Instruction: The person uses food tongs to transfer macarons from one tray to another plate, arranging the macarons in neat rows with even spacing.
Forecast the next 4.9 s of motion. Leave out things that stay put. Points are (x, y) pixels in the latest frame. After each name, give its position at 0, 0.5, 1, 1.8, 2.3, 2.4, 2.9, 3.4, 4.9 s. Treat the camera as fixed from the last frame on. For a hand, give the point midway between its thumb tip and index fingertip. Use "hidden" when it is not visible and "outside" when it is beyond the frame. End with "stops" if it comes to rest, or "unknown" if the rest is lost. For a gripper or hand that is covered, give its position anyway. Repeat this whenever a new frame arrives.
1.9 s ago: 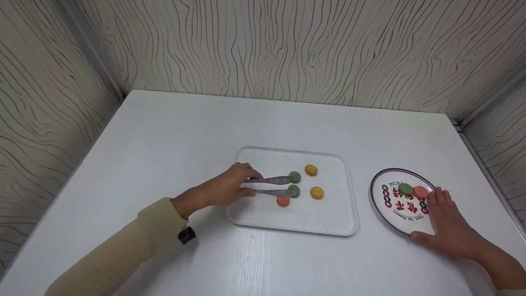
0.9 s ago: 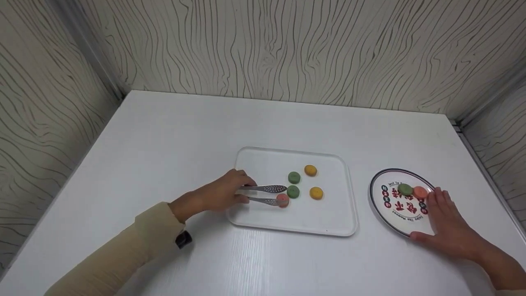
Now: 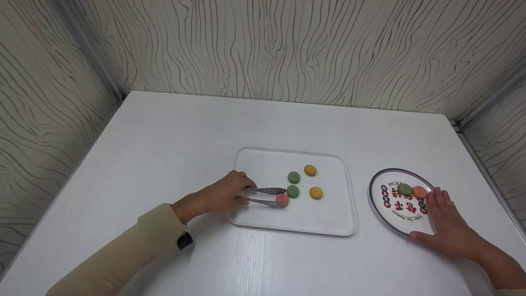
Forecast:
metal food tongs: (257, 196) (257, 196) (258, 197) (258, 195) (261, 193) (261, 192) (265, 190) (273, 190) (294, 185)
pink macaron: (282, 200) (282, 200) (283, 201) (284, 199) (286, 197) (287, 196) (291, 194) (298, 194) (319, 190)
left hand: (259, 204) (259, 204) (259, 205) (259, 203) (262, 200) (263, 200) (267, 198) (274, 198) (294, 193)

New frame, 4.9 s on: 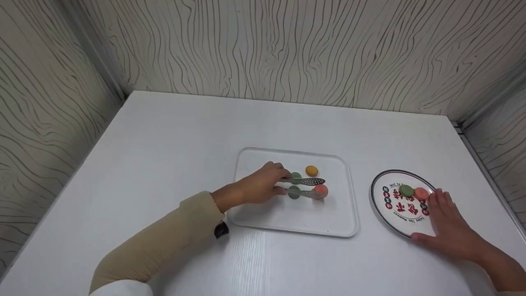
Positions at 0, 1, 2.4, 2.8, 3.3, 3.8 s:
metal food tongs: (295, 186) (311, 182) (333, 180) (341, 180) (347, 181) (356, 184)
pink macaron: (321, 191) (336, 186) (357, 184) (365, 185) (373, 187) (381, 189)
left hand: (296, 194) (310, 189) (331, 188) (338, 189) (346, 190) (354, 191)

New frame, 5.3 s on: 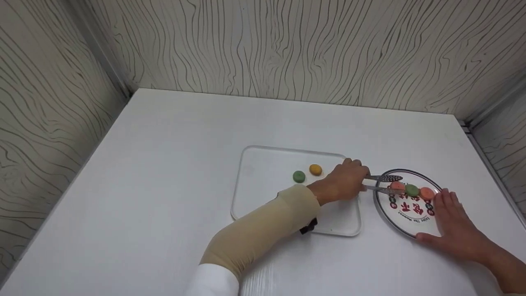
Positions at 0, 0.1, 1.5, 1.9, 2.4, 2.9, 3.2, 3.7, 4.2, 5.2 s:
metal food tongs: (375, 183) (375, 183) (381, 185) (381, 185) (383, 187) (383, 187) (385, 187) (386, 179) (388, 176) (369, 175)
left hand: (373, 190) (374, 190) (377, 192) (377, 192) (379, 194) (380, 194) (382, 193) (384, 187) (385, 184) (366, 184)

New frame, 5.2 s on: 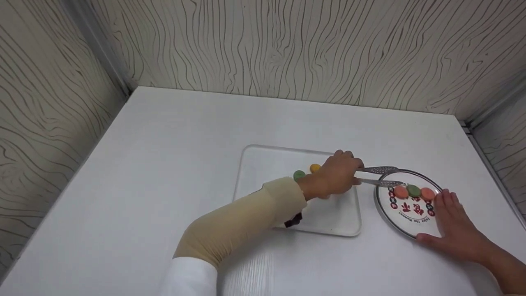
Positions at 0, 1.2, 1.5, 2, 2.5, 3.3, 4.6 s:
metal food tongs: (371, 175) (347, 174) (343, 174) (336, 174) (333, 174) (319, 172) (300, 171)
left hand: (367, 184) (345, 183) (341, 182) (335, 182) (330, 182) (318, 182) (300, 180)

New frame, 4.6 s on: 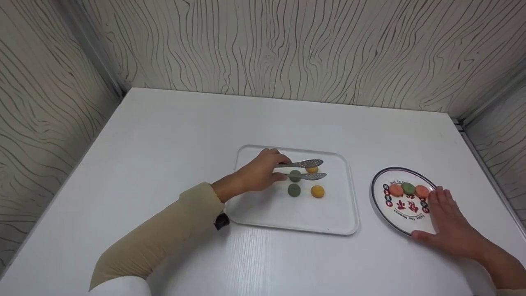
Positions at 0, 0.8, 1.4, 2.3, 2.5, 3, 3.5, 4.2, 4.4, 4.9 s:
metal food tongs: (296, 170) (281, 169) (273, 168) (271, 171) (271, 171) (271, 171) (272, 172) (273, 170) (274, 169) (278, 168)
left hand: (296, 179) (282, 178) (276, 176) (274, 179) (274, 179) (274, 179) (275, 179) (276, 178) (277, 177) (281, 176)

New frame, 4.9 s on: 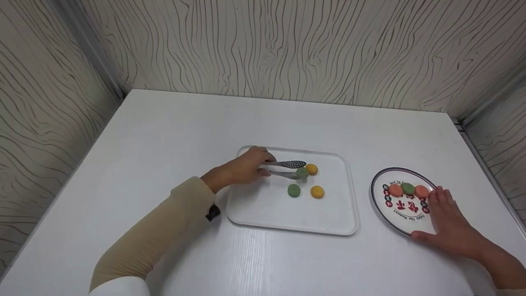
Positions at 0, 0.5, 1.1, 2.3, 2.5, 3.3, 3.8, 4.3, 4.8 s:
metal food tongs: (278, 169) (283, 168) (291, 168) (311, 172) (315, 173) (332, 174) (342, 178) (351, 180) (358, 183)
green macaron: (302, 173) (307, 173) (315, 174) (335, 178) (339, 178) (355, 180) (366, 185) (374, 188) (381, 191)
left hand: (280, 176) (285, 176) (292, 176) (310, 179) (313, 180) (329, 181) (339, 185) (347, 187) (354, 191)

